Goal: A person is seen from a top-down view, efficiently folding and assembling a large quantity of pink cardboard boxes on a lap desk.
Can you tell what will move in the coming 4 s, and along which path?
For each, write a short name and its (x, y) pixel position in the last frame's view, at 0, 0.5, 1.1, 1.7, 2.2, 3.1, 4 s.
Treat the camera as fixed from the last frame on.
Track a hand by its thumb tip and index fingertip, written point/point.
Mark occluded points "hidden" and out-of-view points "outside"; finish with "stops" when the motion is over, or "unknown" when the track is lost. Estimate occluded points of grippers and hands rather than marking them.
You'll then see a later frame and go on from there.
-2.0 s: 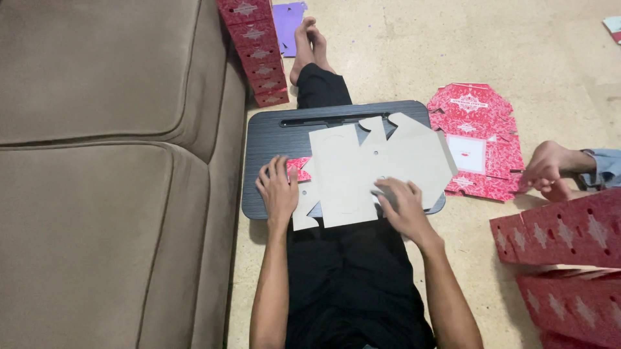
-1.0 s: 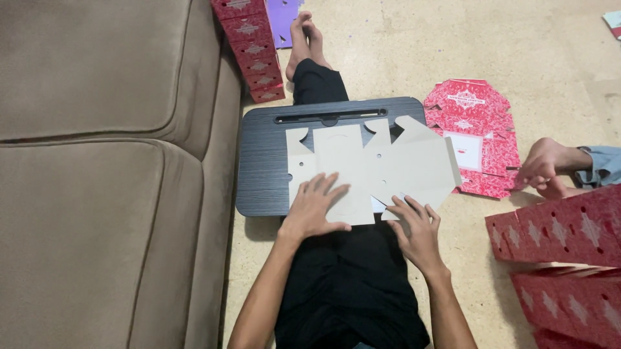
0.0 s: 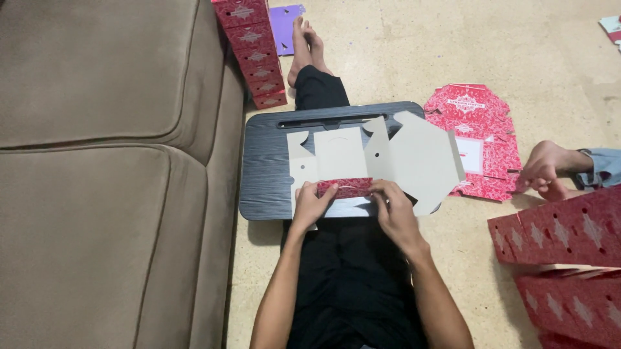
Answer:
left hand: (337, 188)/(332, 196) (337, 190)/(329, 197) (341, 195)/(335, 193) (342, 194)/(339, 191) (343, 194)/(339, 193) (302, 227)/(312, 206) (333, 195)/(342, 181)
right hand: (377, 194)/(368, 190) (392, 191)/(386, 174) (369, 193)/(357, 184) (355, 192)/(340, 179) (358, 190)/(349, 177) (366, 188)/(358, 184) (356, 194)/(347, 184)

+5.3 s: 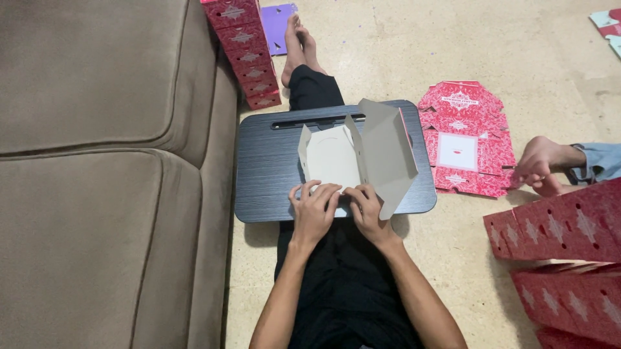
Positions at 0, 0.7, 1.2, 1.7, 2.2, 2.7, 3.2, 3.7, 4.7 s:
pink patterned cardboard box: (351, 161) (349, 162) (337, 157) (326, 171) (339, 179) (322, 186) (317, 180) (321, 186) (320, 187)
left hand: (338, 195)/(341, 187) (338, 194)/(342, 186) (358, 218)/(352, 191) (347, 215)/(357, 210) (334, 194)/(345, 188) (308, 247)/(338, 206) (326, 215)/(337, 205) (347, 217)/(347, 219) (344, 215)/(335, 216)
right hand: (351, 198)/(345, 191) (350, 197)/(342, 192) (351, 187)/(347, 187) (384, 174)/(369, 177) (331, 230)/(346, 235) (349, 231)/(348, 222) (372, 225)/(355, 231) (362, 218)/(353, 219) (363, 209)/(358, 202)

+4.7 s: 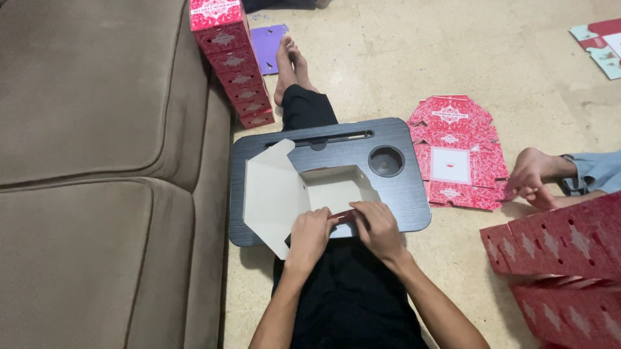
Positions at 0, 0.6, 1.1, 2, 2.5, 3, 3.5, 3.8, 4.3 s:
left hand: (336, 220)/(328, 222) (338, 218)/(327, 220) (342, 217)/(341, 219) (343, 215)/(343, 218) (342, 219)/(343, 218) (340, 227)/(341, 221) (341, 220)/(338, 221) (342, 225)/(336, 211) (332, 255)/(315, 230)
right hand: (355, 214)/(350, 207) (353, 216)/(347, 200) (366, 210)/(362, 206) (349, 212)/(346, 212) (354, 219)/(344, 221) (354, 224)/(340, 224) (350, 216)/(345, 215) (354, 214)/(340, 205) (364, 221)/(351, 213)

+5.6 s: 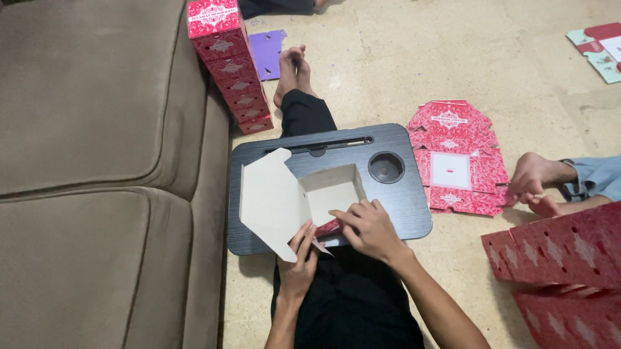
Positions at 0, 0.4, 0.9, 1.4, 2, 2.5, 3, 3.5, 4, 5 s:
pink patterned cardboard box: (312, 199) (317, 193) (314, 196) (326, 191) (317, 194) (321, 193) (321, 188) (332, 182) (328, 183) (324, 183)
left hand: (313, 243)/(314, 225) (327, 239)/(323, 218) (329, 217)/(328, 211) (336, 222)/(339, 213) (330, 222)/(323, 219) (332, 226)/(334, 216) (315, 212)/(312, 200) (309, 189)/(318, 173) (304, 187)/(282, 174) (295, 185)/(258, 172)
right hand: (344, 225)/(331, 212) (347, 217)/(339, 201) (343, 225)/(337, 209) (345, 226)/(339, 208) (339, 227)/(333, 221) (337, 226)/(332, 214) (349, 221)/(348, 214) (368, 179)/(369, 168) (357, 185)/(360, 170) (352, 181)/(356, 168)

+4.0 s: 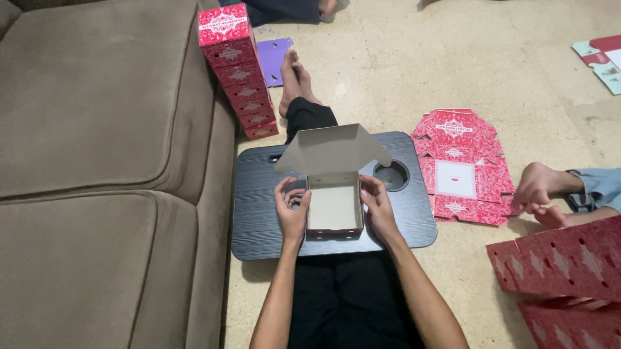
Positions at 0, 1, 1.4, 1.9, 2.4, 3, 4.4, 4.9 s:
left hand: (310, 192)/(288, 179) (301, 190)/(265, 177) (297, 199)/(291, 187) (272, 202)/(279, 186) (294, 201)/(292, 189) (318, 214)/(305, 202) (321, 224)/(312, 202) (325, 227)/(316, 207)
right hand: (362, 191)/(365, 176) (358, 187)/(361, 175) (361, 183)/(363, 172) (404, 180)/(392, 164) (393, 185)/(373, 171) (355, 204)/(357, 196) (356, 221)/(358, 197) (359, 222)/(355, 209)

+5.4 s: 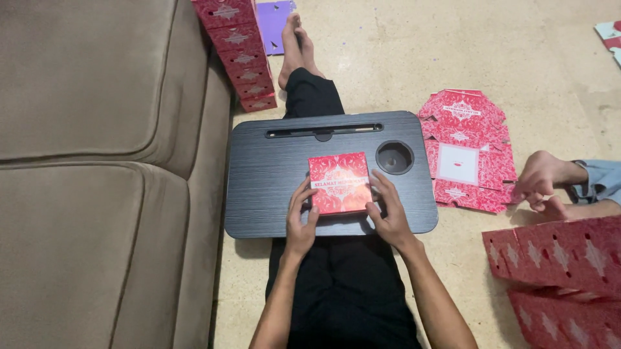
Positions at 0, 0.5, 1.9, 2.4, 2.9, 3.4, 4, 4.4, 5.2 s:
pink patterned cardboard box: (341, 184) (275, 99) hidden hidden hidden hidden hidden outside outside
flat pink cardboard box blank: (465, 149) (465, 149) (465, 149) (465, 149) (465, 149) (465, 149) (465, 149) (456, 155) (416, 160)
left hand: (317, 206)/(316, 189) (273, 128)/(265, 100) (142, 96)/(138, 82) (145, 63)/(137, 47) (166, 76)/(151, 61) (330, 235)/(314, 212) (336, 241)/(319, 220) (331, 244)/(316, 221) (309, 249)/(314, 229)
right hand: (367, 203)/(368, 177) (334, 148)/(365, 103) (328, 46)/(320, 34) unknown

